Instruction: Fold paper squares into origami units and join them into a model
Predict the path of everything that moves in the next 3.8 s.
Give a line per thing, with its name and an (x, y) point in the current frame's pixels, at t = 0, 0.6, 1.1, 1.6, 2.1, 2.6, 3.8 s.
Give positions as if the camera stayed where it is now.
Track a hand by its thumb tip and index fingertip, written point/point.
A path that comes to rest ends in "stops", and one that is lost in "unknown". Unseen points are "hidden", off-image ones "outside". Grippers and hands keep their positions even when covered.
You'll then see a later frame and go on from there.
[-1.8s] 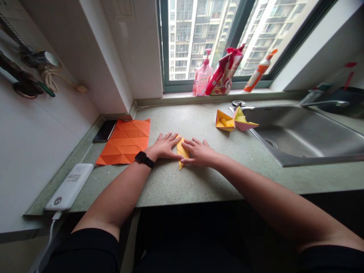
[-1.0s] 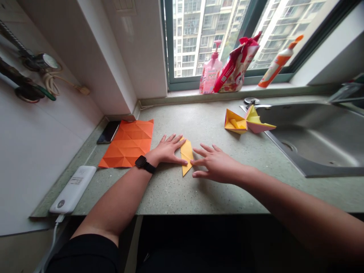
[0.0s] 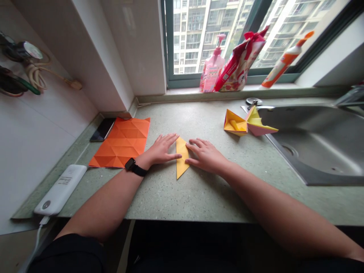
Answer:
yellow origami paper boat: (182, 157) (183, 154) (186, 151) (185, 149) (186, 151) (187, 150) (194, 147)
left hand: (181, 156)/(180, 137) (181, 151)/(185, 147) (179, 149)/(180, 148) (175, 151)/(181, 149) (177, 153)/(183, 148) (178, 151)/(180, 151) (179, 150)/(183, 151)
right hand: (185, 161)/(184, 146) (186, 150)/(184, 137) (194, 148)/(189, 140) (195, 149)/(187, 150) (201, 150)/(186, 149) (199, 149)/(190, 150) (194, 144)/(196, 147)

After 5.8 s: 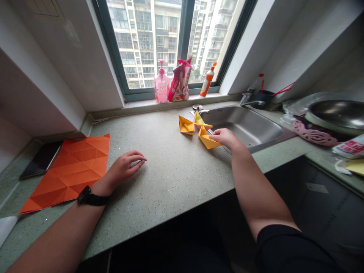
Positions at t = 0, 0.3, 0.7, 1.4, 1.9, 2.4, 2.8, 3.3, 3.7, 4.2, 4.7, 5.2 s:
orange creased paper square: (74, 168) (74, 168) (74, 168) (74, 168) (74, 168) (74, 168) (82, 159) (82, 163) (79, 157) (132, 142) (148, 150) (149, 150)
left hand: (144, 162)/(146, 163) (144, 162)/(147, 164) (145, 163)/(147, 164) (144, 161)/(146, 164) (142, 157)/(133, 170) (127, 146)/(129, 152) (99, 177)/(95, 171) (95, 184)/(90, 188) (67, 159)/(68, 160) (152, 159)/(150, 161) (172, 176)/(173, 171) (168, 193)/(176, 172)
right hand: (209, 139)/(211, 140) (209, 138)/(208, 139) (206, 134)/(206, 136) (205, 121)/(204, 123) (146, 142)/(145, 145) (144, 152)/(141, 153) (144, 154)/(141, 155) (144, 154)/(140, 155) (143, 150)/(139, 151) (156, 130)/(154, 129) (152, 149)/(149, 150) (151, 151)/(146, 152)

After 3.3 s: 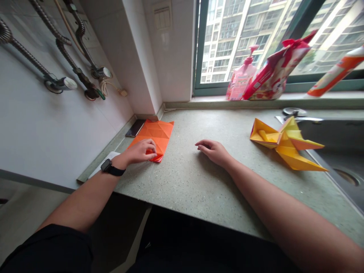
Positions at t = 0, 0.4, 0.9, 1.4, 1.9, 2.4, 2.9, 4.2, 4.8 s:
orange creased paper square: (154, 137) (154, 133) (192, 133) (203, 146) stops
left hand: (158, 156)/(155, 157) (151, 131)/(150, 132) (208, 156)/(204, 157) (224, 182)/(226, 178) (214, 196)/(230, 181) (216, 201)/(231, 180) (216, 201)/(230, 181) (217, 199)/(231, 180) (222, 202)/(238, 205)
right hand: (199, 148)/(195, 148) (199, 144)/(195, 143) (220, 128)/(217, 126) (207, 147)/(204, 146) (206, 148)/(200, 147) (191, 145)/(187, 136) (195, 119)/(201, 111) (205, 133)/(202, 126) (207, 136)/(207, 129)

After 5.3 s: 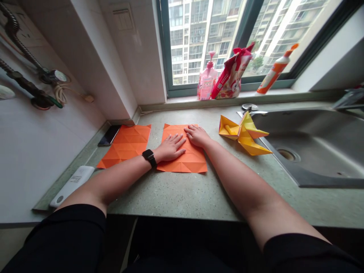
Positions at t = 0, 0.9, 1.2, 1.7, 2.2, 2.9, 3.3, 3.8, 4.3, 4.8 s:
orange creased paper square: (182, 147) (183, 148) (183, 148) (184, 150) (188, 154) (182, 149) (180, 148) (180, 151) stops
left hand: (185, 151)/(185, 140) (167, 177)/(175, 156) (161, 171)/(161, 168) (158, 168)/(162, 167) (161, 169)/(159, 171) (160, 142)/(156, 143) (158, 141)/(155, 143) (157, 142)/(156, 132) (177, 162)/(180, 150) (178, 163)/(179, 146)
right hand: (186, 134)/(183, 130) (187, 135)/(183, 132) (188, 135)/(184, 132) (191, 137)/(186, 134) (190, 142)/(185, 141) (208, 134)/(199, 139) (202, 134)/(200, 136) (201, 139)/(198, 140) (186, 148)/(179, 140) (178, 158)/(177, 145)

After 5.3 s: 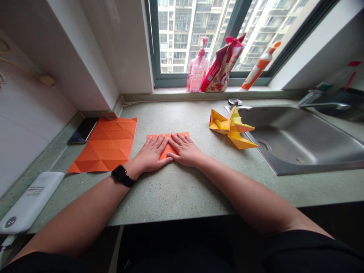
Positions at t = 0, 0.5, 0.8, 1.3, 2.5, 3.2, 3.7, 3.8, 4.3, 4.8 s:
orange creased paper square: (168, 148) (171, 146) (170, 147) (165, 147) (171, 148) (169, 146) (168, 143) (169, 143) (168, 136) (173, 137)
left hand: (172, 159)/(168, 140) (171, 159)/(168, 141) (171, 156)/(169, 140) (157, 144)/(154, 131) (162, 162)/(159, 142) (159, 155)/(162, 140) (166, 158)/(168, 151) (166, 157)/(169, 150) (161, 147)/(161, 150) (151, 136)/(149, 131)
right hand: (167, 155)/(166, 140) (183, 137)/(184, 127) (170, 150)/(168, 138) (170, 150)/(168, 139) (181, 161)/(179, 138) (185, 160)/(181, 138) (189, 141)/(182, 135) (191, 144)/(179, 138) (188, 145)/(180, 139) (194, 129)/(190, 125)

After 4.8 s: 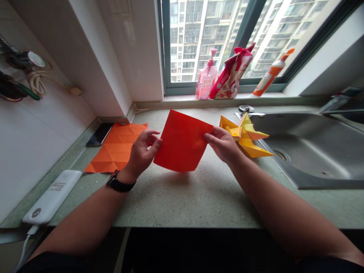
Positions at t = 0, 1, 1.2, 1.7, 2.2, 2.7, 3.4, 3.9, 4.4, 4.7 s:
orange creased paper square: (182, 142) (182, 157) (183, 156) (184, 156) (183, 155) (184, 155) (184, 156) (184, 155) (184, 158) (179, 148)
left hand: (161, 141)/(159, 136) (180, 162)/(180, 148) (178, 161)/(181, 148) (178, 160)/(172, 142) (182, 179)/(187, 161) (183, 178)/(188, 173) (174, 177)/(176, 175) (166, 164)/(171, 162) (166, 157)/(169, 159) (160, 152)/(165, 151)
right hand: (203, 134)/(199, 131) (181, 153)/(176, 143) (174, 160)/(171, 145) (181, 152)/(182, 140) (185, 149)/(183, 139) (188, 147)/(185, 141) (190, 151)/(187, 143) (190, 152)/(186, 143) (195, 148)/(186, 145) (195, 154)/(186, 153)

